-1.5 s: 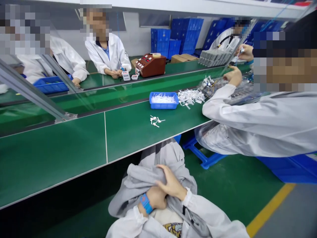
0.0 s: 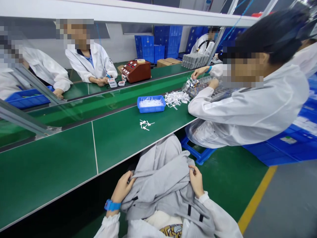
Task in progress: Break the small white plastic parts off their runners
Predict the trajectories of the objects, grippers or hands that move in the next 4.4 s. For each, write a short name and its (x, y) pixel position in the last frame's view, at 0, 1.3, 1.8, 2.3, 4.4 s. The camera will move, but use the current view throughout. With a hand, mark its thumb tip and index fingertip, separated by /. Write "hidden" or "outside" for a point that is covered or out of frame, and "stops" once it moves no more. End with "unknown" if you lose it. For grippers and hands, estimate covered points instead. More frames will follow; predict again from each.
grey sweatshirt: (161, 188) (164, 181) (166, 194) (165, 198) (161, 182)
left hand: (134, 178)/(132, 182) (151, 184)/(149, 172) (164, 192)/(168, 178) (152, 165)/(162, 154) (134, 181)/(133, 165)
right hand: (191, 170)/(189, 167) (191, 165)/(190, 153) outside unknown

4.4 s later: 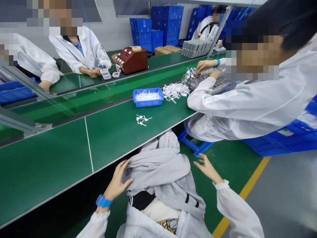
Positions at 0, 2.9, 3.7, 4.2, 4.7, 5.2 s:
small white plastic part on runner: (147, 120) (146, 120) (129, 121) stops
left hand: (132, 177)/(130, 161) (143, 134)/(146, 137) (130, 116)/(132, 118) stops
right hand: (195, 161)/(199, 153) (151, 116)/(151, 117) (151, 97)/(148, 95) (148, 96)/(147, 96) (149, 100)/(148, 99) (149, 92)/(147, 91)

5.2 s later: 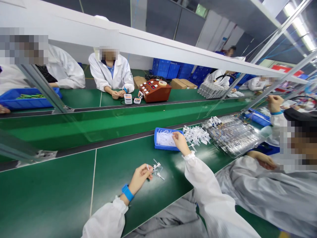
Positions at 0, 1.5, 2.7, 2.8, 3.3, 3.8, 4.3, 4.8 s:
small white plastic part on runner: (148, 169) (152, 171) (153, 173) (153, 174) (152, 177) (152, 175) (152, 173) (154, 170)
left hand: (154, 169)/(152, 171) (156, 171)/(156, 173) (158, 173)/(160, 173) (158, 174)/(160, 173) (157, 175)/(159, 175) (156, 173)/(157, 173) (156, 170)/(156, 171) (157, 172)/(154, 168)
right hand: (174, 136)/(172, 134) (160, 171)/(155, 170) (159, 172)/(155, 171) (159, 172)/(155, 171) (159, 174)/(155, 174) (158, 174)/(154, 171) (160, 171)/(156, 171) (162, 170)/(158, 168)

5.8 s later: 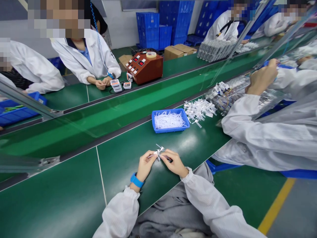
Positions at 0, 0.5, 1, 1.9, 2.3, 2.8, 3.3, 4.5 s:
left hand: (158, 155)/(158, 155) (158, 155)/(159, 156) (158, 156)/(158, 157) (158, 158)/(158, 160) stops
right hand: (162, 157)/(158, 158) (161, 157)/(159, 159) (161, 157)/(159, 159) (160, 159)/(158, 161) (159, 160)/(157, 162) (160, 160)/(158, 164) (160, 159)/(158, 162) (160, 161)/(164, 165)

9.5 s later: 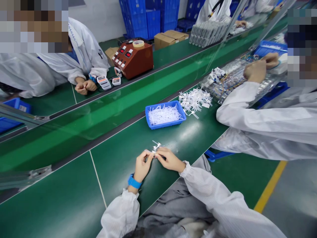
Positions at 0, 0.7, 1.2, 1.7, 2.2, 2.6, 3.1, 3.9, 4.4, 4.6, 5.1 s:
left hand: (154, 154)/(154, 158) (153, 154)/(154, 158) (154, 154)/(154, 158) (153, 154)/(154, 157) (147, 153)/(150, 149) (152, 154)/(153, 154) (154, 156)/(155, 157) stops

